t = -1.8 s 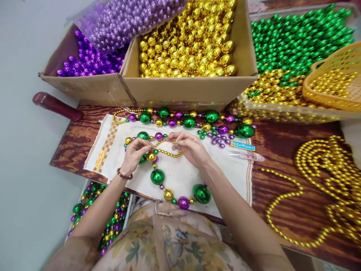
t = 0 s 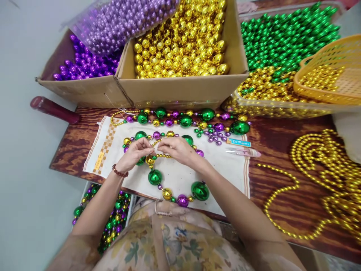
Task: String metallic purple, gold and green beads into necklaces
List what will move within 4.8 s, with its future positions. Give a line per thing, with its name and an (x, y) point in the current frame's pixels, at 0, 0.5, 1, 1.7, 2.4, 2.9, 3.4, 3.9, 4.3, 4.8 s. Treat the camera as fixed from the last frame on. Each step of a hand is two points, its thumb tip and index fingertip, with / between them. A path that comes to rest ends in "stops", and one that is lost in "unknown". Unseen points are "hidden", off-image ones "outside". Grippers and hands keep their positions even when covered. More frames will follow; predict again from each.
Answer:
pink thread snips: (245, 152) (245, 152) (245, 152) (245, 152) (242, 153) (248, 153) (169, 150) (158, 148) (158, 148) (237, 154)
left hand: (155, 149)/(150, 149) (153, 150)/(148, 151) (151, 146)/(148, 148) (154, 145)/(149, 147) (164, 141)/(157, 140) (164, 139)/(157, 139) (163, 139)/(156, 139) (162, 139)/(157, 139) (163, 138)/(157, 139) (187, 151)/(185, 153)
right hand: (158, 149)/(157, 153) (156, 147)/(153, 149) (161, 143)/(160, 145) (168, 147)/(171, 148) (241, 150)/(239, 149) (249, 153)/(251, 153) (173, 152)/(176, 155) (165, 151)/(170, 155) (165, 151)/(168, 156) (236, 155)/(231, 151)

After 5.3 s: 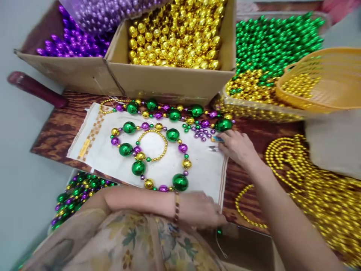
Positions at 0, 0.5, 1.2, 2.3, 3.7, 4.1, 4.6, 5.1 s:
purple, gold and green bead necklace: (150, 157) (150, 157) (151, 155) (158, 147) (159, 147) (160, 148) (161, 152) (159, 154)
blue and orange lighter: (218, 139) (213, 134) (152, 125) (155, 107) (155, 109) (157, 110) (238, 145) (225, 137)
left hand: (212, 222)/(213, 226) (144, 161)/(148, 155) (138, 125)/(140, 122) (142, 119)/(145, 111) (146, 116)/(150, 112) (146, 117)/(151, 112) (149, 127)/(152, 116) (141, 125)/(143, 115)
right hand: (219, 142)/(216, 138) (211, 139)/(206, 134) (145, 129)/(149, 129) (150, 105)/(157, 116) (152, 104)/(158, 111) (154, 104)/(161, 112) (232, 142)/(231, 139) (215, 136)/(215, 133)

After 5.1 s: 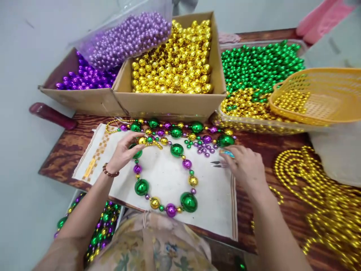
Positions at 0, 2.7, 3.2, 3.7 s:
purple, gold and green bead necklace: (162, 173) (112, 147) (122, 153) (109, 158)
left hand: (144, 145)/(146, 136) (48, 218)/(44, 209) (56, 205)/(54, 201) (54, 203)/(53, 200)

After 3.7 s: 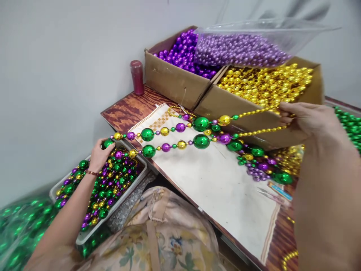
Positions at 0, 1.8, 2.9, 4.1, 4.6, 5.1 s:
purple, gold and green bead necklace: (195, 134) (97, 178) hidden hidden hidden hidden
long strand of small gold beads: (290, 257) (290, 257) (290, 257) (290, 257) (290, 257) (265, 260)
right hand: (276, 99)/(283, 110) (126, 162)/(124, 154) (167, 187)/(159, 183) unknown

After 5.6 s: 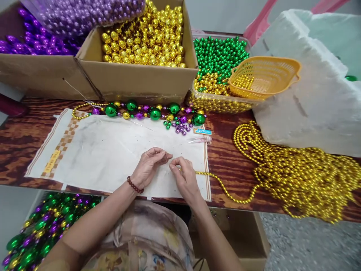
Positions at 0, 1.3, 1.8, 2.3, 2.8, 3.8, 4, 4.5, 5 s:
long strand of small gold beads: (217, 181) (183, 171) (210, 178) (214, 183) (205, 179) (189, 175) (203, 179) (196, 177) (208, 184)
left hand: (167, 152)/(165, 154) (178, 158)/(174, 158) (177, 158)/(178, 156) (171, 157)/(172, 162) (174, 156)/(173, 160) (170, 152)/(167, 156) (165, 147)/(164, 150) (161, 156)/(154, 163) (158, 177)/(150, 178)
right hand: (172, 163)/(172, 169) (183, 165)/(178, 168) (177, 160)/(171, 151) (177, 158)/(174, 159) (175, 153)/(173, 155) (181, 152)/(179, 149) (165, 158)/(161, 153) (154, 163)/(152, 163) (155, 173)/(157, 171)

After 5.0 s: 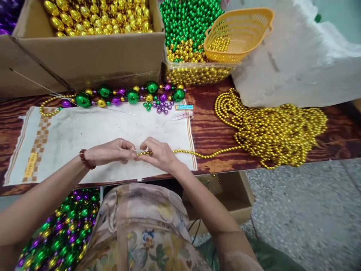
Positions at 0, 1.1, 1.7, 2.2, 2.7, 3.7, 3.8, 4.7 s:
long strand of small gold beads: (186, 152) hidden (196, 132) (159, 142) (135, 149) (109, 171) (108, 174) (99, 183)

